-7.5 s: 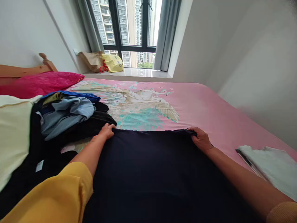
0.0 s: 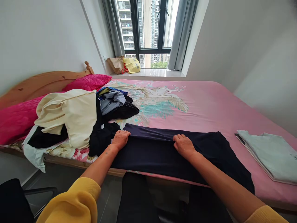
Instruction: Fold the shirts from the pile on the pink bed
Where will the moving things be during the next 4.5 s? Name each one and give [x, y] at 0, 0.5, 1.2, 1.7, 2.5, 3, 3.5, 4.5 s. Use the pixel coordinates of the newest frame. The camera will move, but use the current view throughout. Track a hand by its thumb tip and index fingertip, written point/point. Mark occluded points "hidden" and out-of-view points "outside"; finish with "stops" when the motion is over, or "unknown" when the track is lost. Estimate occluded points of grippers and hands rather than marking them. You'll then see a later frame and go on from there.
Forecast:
navy blue garment: [174, 155] [173, 155] [173, 154] [174, 154] [174, 154] [178, 155] [177, 154] [178, 147]
black garment with white label: [102, 135] [102, 135] [102, 135] [101, 134] [100, 129] stops
left hand: [128, 137]/[131, 137] [146, 137]/[151, 138] [135, 133]/[133, 128] [120, 136]/[121, 128] [123, 144]/[127, 138] [127, 139]/[134, 135] [124, 138]/[127, 135] [199, 144]/[206, 144]
right hand: [177, 143]/[174, 141] [164, 137]/[160, 136] [181, 134]/[181, 130] [181, 136]/[183, 131] [181, 136]/[183, 131] [211, 163]/[206, 161] [260, 211]/[252, 206] [241, 158]/[239, 156]

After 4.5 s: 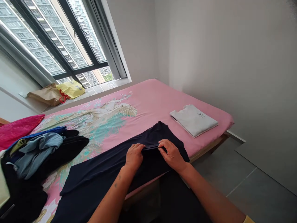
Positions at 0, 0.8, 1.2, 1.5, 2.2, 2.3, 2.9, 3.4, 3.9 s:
navy blue garment: [123, 167] [123, 170] [121, 168] [119, 170] [119, 172] [120, 172] [123, 168] [117, 166] [122, 172]
left hand: [139, 151]/[146, 147] [156, 167]/[159, 157] [153, 169]/[157, 162] [153, 169]/[158, 160] [159, 170]/[160, 162] [152, 165]/[153, 159] [132, 149]/[129, 142] unknown
right hand: [161, 148]/[159, 148] [168, 142]/[167, 141] [156, 128]/[159, 130] [156, 125]/[155, 127] [155, 125]/[154, 126] [155, 125]/[155, 126] [157, 124]/[157, 122] [155, 123]/[154, 120] [157, 130]/[156, 125]

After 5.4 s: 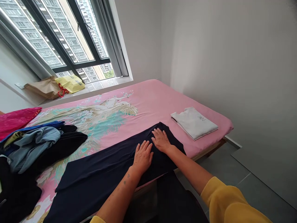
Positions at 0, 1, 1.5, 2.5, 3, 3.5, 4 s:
navy blue garment: [122, 170] [122, 170] [122, 170] [103, 189] [104, 188] [103, 188] [110, 183]
right hand: [153, 138]/[153, 132] [149, 138]/[150, 133] [109, 183]/[106, 174] [57, 209]/[60, 204] [60, 206]/[59, 200] [61, 203]/[60, 196] [62, 200]/[61, 195]

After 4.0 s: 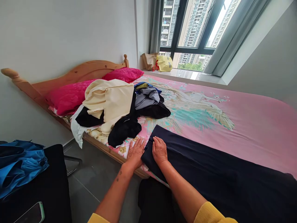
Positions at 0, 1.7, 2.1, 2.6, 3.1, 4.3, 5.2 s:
navy blue garment: [213, 177] [254, 197] [245, 194] [239, 187] [250, 196] [266, 192] outside
left hand: [143, 152]/[145, 141] [200, 158]/[193, 148] [198, 164]/[196, 151] [202, 167]/[199, 150] [210, 183]/[205, 163] unknown
right hand: [155, 143]/[152, 138] [201, 153]/[187, 144] [188, 149]/[185, 142] [171, 139]/[171, 132] [186, 142]/[183, 138] [199, 148]/[193, 140] unknown

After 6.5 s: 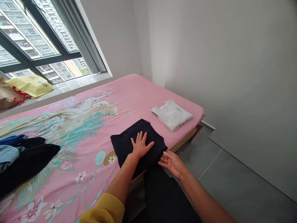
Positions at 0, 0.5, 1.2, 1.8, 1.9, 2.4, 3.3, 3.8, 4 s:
left hand: [154, 144]/[147, 133] [145, 165]/[150, 154] [152, 171]/[152, 155] [152, 163]/[153, 153] [151, 167]/[155, 154] [134, 159]/[132, 149] [134, 164]/[127, 152] [134, 163]/[129, 152] [128, 165]/[118, 155]
right hand: [164, 152]/[163, 151] [153, 160]/[154, 161] [154, 168]/[152, 168] [162, 148]/[165, 153] [163, 150]/[166, 153] [138, 152]/[135, 146] [107, 145]/[111, 143] [111, 160]/[107, 158] [118, 143]/[112, 139]

